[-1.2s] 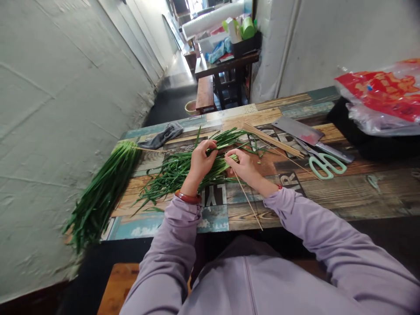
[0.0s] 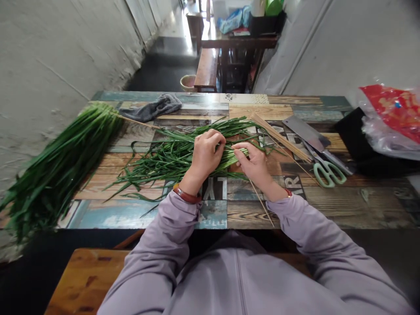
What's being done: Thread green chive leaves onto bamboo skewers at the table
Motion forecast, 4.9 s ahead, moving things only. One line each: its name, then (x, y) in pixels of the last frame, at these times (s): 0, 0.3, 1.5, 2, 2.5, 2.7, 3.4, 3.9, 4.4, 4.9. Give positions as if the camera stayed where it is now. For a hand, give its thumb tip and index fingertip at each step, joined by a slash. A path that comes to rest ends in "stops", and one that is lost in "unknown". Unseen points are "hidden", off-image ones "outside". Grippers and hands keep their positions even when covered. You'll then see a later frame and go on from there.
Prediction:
single green chive stalk: (220, 144) (222, 145) (217, 142) (225, 147) (224, 147) (224, 147) (224, 147) (225, 148) stops

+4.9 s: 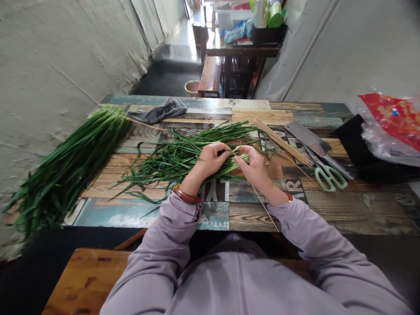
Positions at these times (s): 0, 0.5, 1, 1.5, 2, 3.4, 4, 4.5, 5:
small handful of loose chives: hidden hidden hidden hidden hidden (223, 131) (215, 115) (221, 135) hidden
left hand: (229, 152)/(231, 155) (229, 155)/(232, 159) (230, 156)/(233, 159) (210, 136)/(211, 130) (233, 155)/(229, 154) (220, 141)/(220, 138) (209, 126)/(210, 124) (217, 146)/(219, 144) (216, 136)/(217, 139)
right hand: (236, 157)/(236, 149) (234, 159)/(235, 147) (235, 155)/(238, 154) (248, 145)/(237, 152) (236, 154)/(236, 153) stops

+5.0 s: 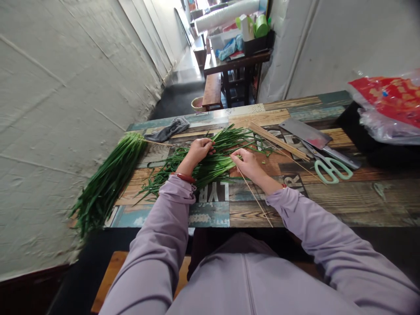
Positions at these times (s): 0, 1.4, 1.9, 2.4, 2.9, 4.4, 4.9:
left hand: (213, 144)/(215, 147) (214, 144)/(215, 136) (217, 152)/(218, 152) (217, 152)/(220, 150) (220, 153)/(223, 155) (225, 153)/(228, 156) (225, 154)/(228, 157)

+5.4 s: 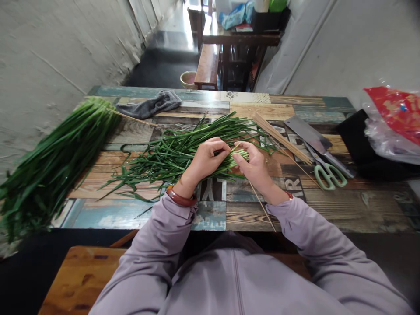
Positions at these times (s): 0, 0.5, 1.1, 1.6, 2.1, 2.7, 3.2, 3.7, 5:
bamboo skewer with threaded chives: (228, 162) (229, 161) (228, 161) (220, 159) (220, 158) (225, 160) stops
single green chive stalk: hidden hidden hidden hidden (201, 133) (226, 143) (227, 146) (228, 147) hidden
left hand: (229, 151)/(231, 157) (231, 150)/(234, 153) (231, 153)/(232, 157) (209, 136)/(212, 134) (200, 134)/(202, 136) (223, 146)/(227, 145) (225, 146)/(229, 149) (225, 147)/(228, 149) (229, 148)/(231, 149)

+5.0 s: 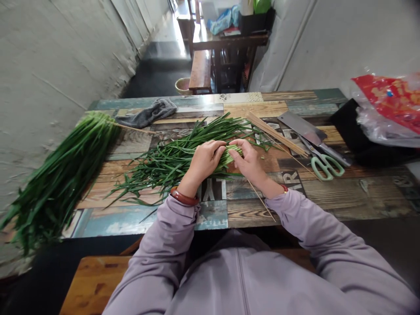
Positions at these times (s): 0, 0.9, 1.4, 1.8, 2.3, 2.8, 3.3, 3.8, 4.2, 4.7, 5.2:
bamboo skewer with threaded chives: (224, 158) (222, 151) (222, 152) (224, 153) (222, 154) (225, 155) (228, 159) (231, 163) (231, 163) (221, 160) (248, 134)
left hand: (225, 148)/(227, 149) (223, 143)/(221, 149) (222, 143)/(219, 152) (224, 147)/(215, 156) (222, 145)/(218, 155) (224, 148)/(216, 157) (228, 150)/(226, 155) (232, 154)/(229, 158) (231, 152)/(230, 153) (203, 145)/(201, 148) (167, 144)/(168, 133)

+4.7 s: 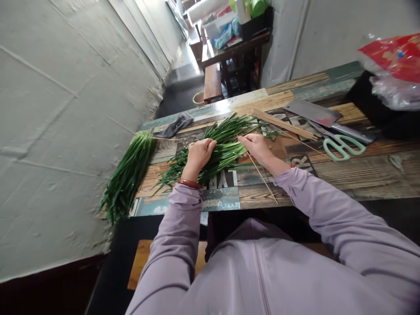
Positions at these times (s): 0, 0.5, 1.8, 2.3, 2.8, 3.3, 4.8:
bamboo skewer with threaded chives: (230, 153) (249, 127) (239, 151) (233, 147) (230, 158) (232, 160) (236, 153)
single green chive stalk: hidden hidden hidden hidden hidden (225, 147) (233, 141)
left hand: (214, 142)/(214, 146) (187, 145)/(187, 137) (240, 172)/(233, 149) (209, 158)/(209, 140) (222, 167)/(217, 152) (223, 150)/(222, 151) (229, 143)/(234, 145)
right hand: (237, 136)/(240, 144) (277, 108)/(274, 117) (243, 134)/(245, 142) (245, 130)/(243, 138) (237, 146)/(241, 152) (236, 145)/(240, 152) (243, 138)/(241, 141)

